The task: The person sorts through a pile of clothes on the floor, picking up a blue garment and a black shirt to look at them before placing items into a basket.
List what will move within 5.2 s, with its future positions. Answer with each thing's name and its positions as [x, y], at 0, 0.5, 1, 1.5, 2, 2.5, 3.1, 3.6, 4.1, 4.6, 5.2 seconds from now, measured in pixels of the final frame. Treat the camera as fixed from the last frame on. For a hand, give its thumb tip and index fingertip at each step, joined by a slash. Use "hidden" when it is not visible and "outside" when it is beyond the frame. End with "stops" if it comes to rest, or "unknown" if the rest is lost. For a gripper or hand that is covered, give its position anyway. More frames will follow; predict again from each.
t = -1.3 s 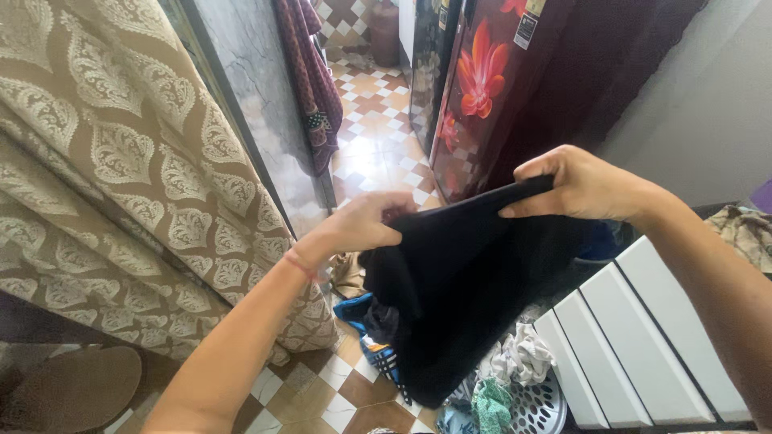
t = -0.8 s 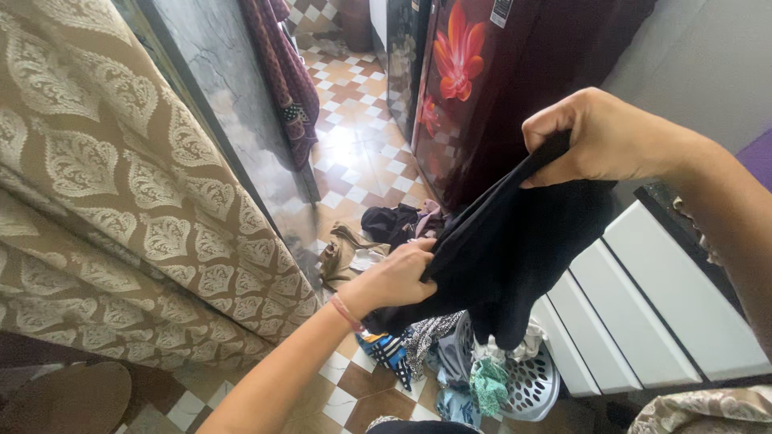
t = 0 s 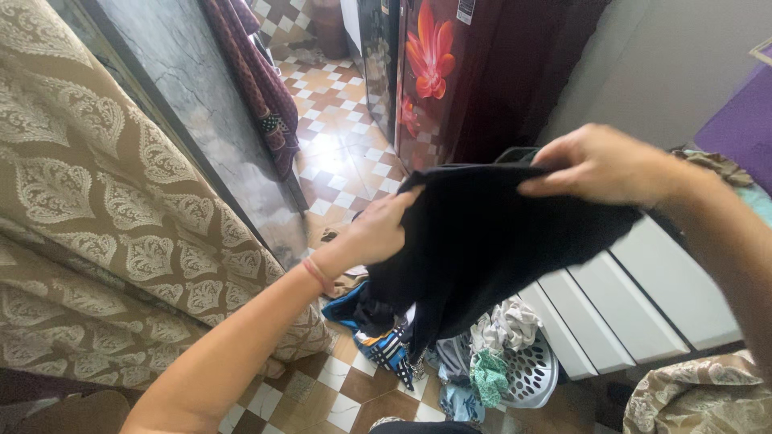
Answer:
black garment: [482, 247] [425, 250] [397, 252] [415, 343] [433, 284] [444, 310] [419, 301] [365, 313] [315, 307] [369, 306] [266, 318]
left hand: [398, 227]/[421, 187] [414, 234]/[460, 185] [372, 168]/[421, 123] [366, 248]/[409, 237] [414, 281]/[420, 267] [413, 273]/[418, 254] [415, 222]/[411, 203] [325, 238]/[325, 230] [298, 339]/[333, 318] [294, 299]/[344, 276] [273, 287]/[248, 286]
right hand: [521, 192]/[527, 184] [475, 217]/[477, 183] [456, 309]/[432, 259] [442, 291]/[426, 275] [467, 282]/[473, 251] [479, 304]/[477, 279] [451, 303]/[442, 281] [367, 290]/[369, 293] [331, 288]/[316, 289] [414, 279]/[401, 253] [268, 277]/[258, 299]

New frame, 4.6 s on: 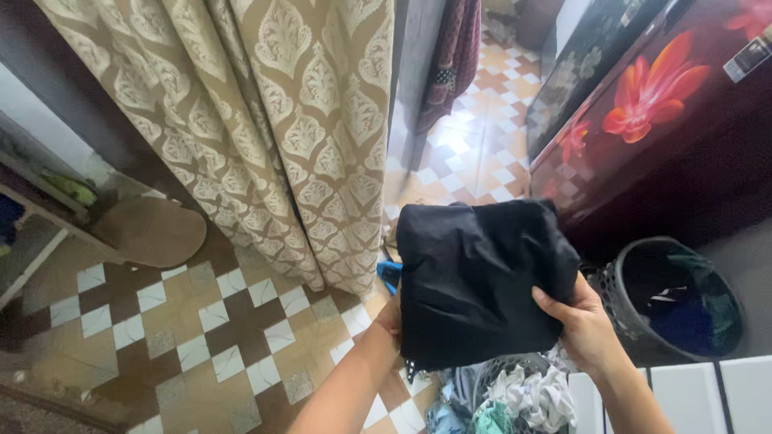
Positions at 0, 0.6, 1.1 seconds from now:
black garment: [479, 283] [404, 231] [289, 143]
left hand: [430, 233]/[472, 245] [435, 213]/[399, 196] [280, 217]/[266, 202]
right hand: [535, 291]/[536, 262] [436, 202]/[405, 212] [345, 104]/[304, 115]

